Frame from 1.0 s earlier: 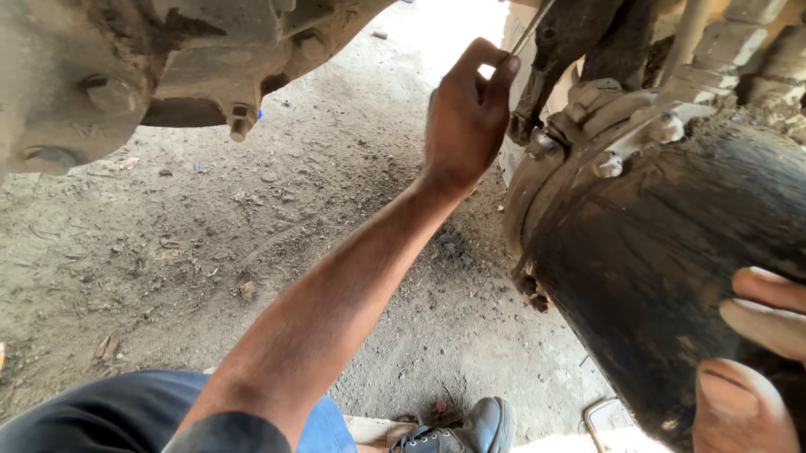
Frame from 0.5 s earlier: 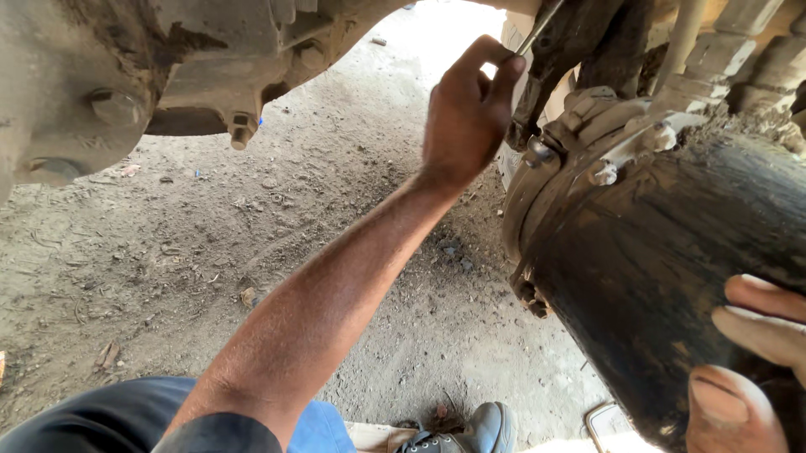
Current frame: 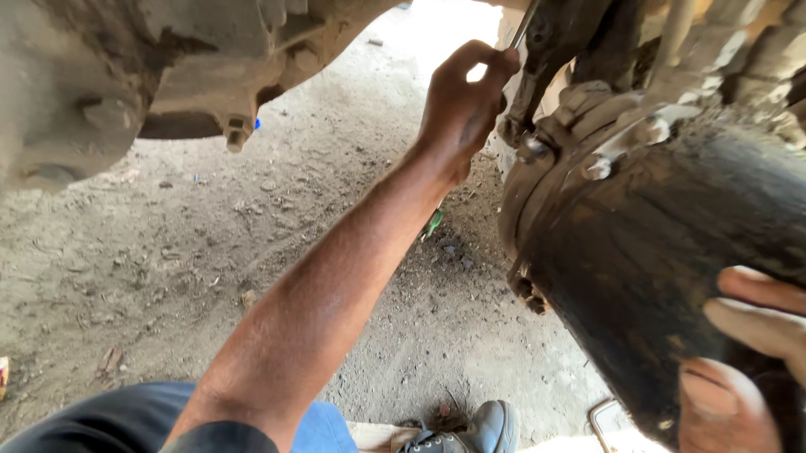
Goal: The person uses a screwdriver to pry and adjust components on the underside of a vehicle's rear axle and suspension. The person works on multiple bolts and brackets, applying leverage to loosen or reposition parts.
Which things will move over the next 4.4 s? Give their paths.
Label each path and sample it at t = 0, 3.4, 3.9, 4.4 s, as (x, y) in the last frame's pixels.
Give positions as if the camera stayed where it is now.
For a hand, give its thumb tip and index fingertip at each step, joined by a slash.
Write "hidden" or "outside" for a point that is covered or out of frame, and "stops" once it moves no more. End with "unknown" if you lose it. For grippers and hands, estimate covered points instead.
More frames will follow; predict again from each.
long green-handled screwdriver: (489, 98) (489, 97) (468, 121) (459, 103)
left hand: (519, 52)/(520, 64) (518, 75)/(532, 74) (503, 101)/(502, 107) (505, 78)/(495, 89)

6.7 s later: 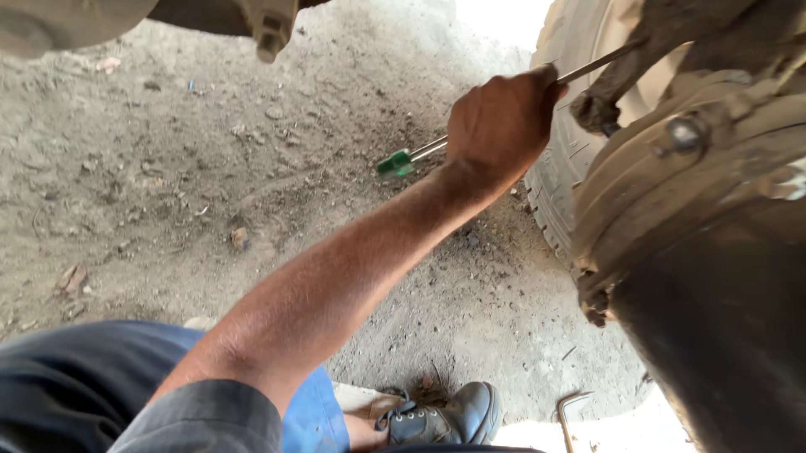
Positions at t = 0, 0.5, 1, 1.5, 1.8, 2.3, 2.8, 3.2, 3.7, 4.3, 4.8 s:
long green-handled screwdriver: (510, 104) (506, 113) (543, 92) outside (466, 176) (383, 244) (400, 220) (405, 203) (397, 183) (499, 157) (541, 136)
left hand: (560, 93)/(550, 103) (556, 104)/(543, 103) (600, 86)/(586, 78) outside (505, 159)/(484, 183) (406, 230)/(390, 242) (396, 177)/(391, 194) (402, 168)/(395, 185) (360, 121)/(369, 146) (375, 137)/(384, 160) (333, 98)/(336, 108)

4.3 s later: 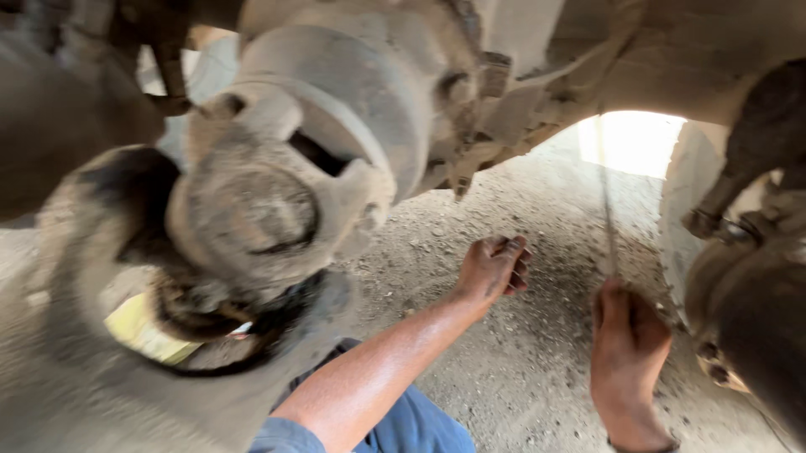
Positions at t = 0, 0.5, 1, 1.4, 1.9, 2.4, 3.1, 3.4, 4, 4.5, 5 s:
long green-handled screwdriver: (612, 252) (640, 236) (566, 204) (552, 207) (512, 211) (491, 222) (532, 218) (536, 237) stops
left hand: (520, 241)/(526, 257) (494, 219)/(494, 225) (497, 210)/(487, 190) (453, 195)/(453, 191) (477, 192)/(486, 185) (495, 204)/(498, 210) (513, 210)/(503, 191) (505, 207)/(503, 204) (471, 187)/(445, 152) (465, 185)/(435, 144) (477, 196)/(442, 148)
right hand: (617, 284)/(599, 316) (623, 237)/(594, 256) (567, 261)/(568, 238) (545, 278)/(561, 249) (508, 291)/(524, 257) (496, 290)/(501, 259) (547, 289)/(552, 250) (564, 302)/(562, 266) (573, 298)/(562, 280) stops

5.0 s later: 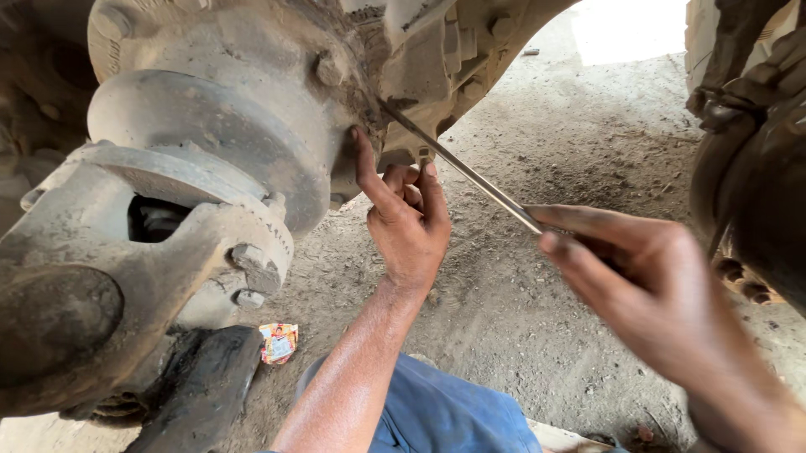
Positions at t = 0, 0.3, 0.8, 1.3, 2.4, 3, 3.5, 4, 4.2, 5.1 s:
long green-handled screwdriver: (494, 193) (499, 194) (501, 184) (465, 184) (475, 182) (495, 194) (493, 206) (474, 226) (458, 230) (429, 248)
left hand: (421, 169)/(356, 135) (422, 170)/(354, 135) (423, 171)/(353, 136) (426, 171)/(353, 135) (425, 171)/(362, 135) (427, 171)/(361, 138) (424, 173)/(356, 135) (416, 176)/(366, 141) (407, 183)/(424, 176) (413, 193)/(431, 207)
right hand: (547, 246)/(542, 225) (550, 242)/(538, 220) (556, 229)/(532, 209) (501, 239)/(490, 214) (511, 232)/(504, 210) (537, 242)/(534, 221) (543, 259)/(537, 237) (506, 289)/(504, 247) (492, 304)/(490, 251) (448, 295)/(441, 324)

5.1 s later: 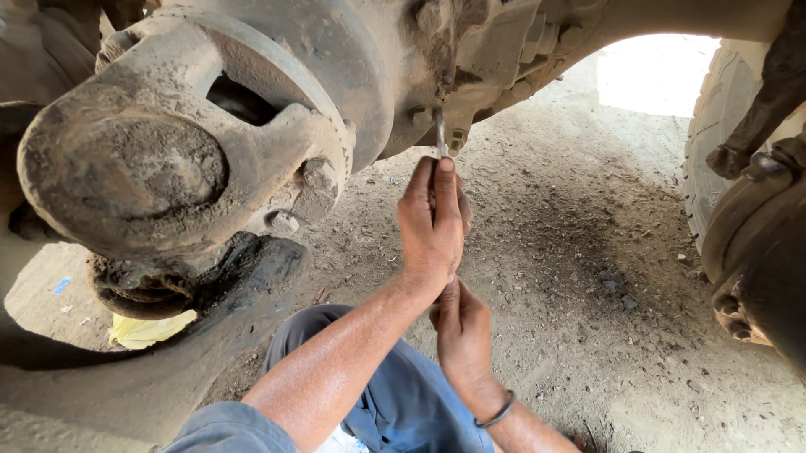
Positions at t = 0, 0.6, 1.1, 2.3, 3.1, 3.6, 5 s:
long green-handled screwdriver: (446, 226) (448, 227) (446, 224) (504, 190) (466, 202) (441, 216) (456, 204)
left hand: (450, 168)/(462, 187) (448, 166)/(463, 190) (447, 161)/(458, 186) (471, 172)/(495, 180) (457, 166)/(473, 173) (440, 148)/(452, 169) (452, 156)/(457, 153)
right hand: (450, 276)/(433, 303) (451, 278)/(435, 305) (448, 279)/(435, 312) (509, 229)/(493, 261) (474, 249)/(462, 285) (444, 262)/(431, 295) (460, 255)/(445, 292)

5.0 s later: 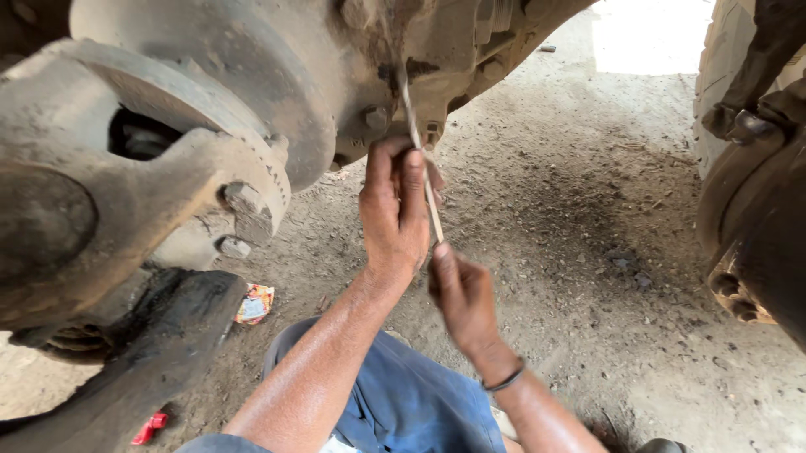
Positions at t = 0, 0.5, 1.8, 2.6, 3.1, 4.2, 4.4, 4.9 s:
long green-handled screwdriver: (431, 201) (416, 220) (451, 177) (443, 239) (430, 224) (417, 230) (505, 221) (438, 219)
left hand: (415, 153)/(422, 149) (410, 149)/(423, 149) (395, 153)/(395, 135) (388, 159)/(394, 158) (385, 158)/(360, 122) (396, 167)/(357, 128) (392, 161)/(362, 123) (386, 160)/(364, 126)
right hand: (443, 254)/(434, 293) (425, 270)/(417, 305) (462, 239)/(437, 261) (445, 285)/(430, 305) (445, 276)/(446, 251) (431, 283)/(423, 275) (483, 263)/(464, 268) (451, 273)/(441, 273)

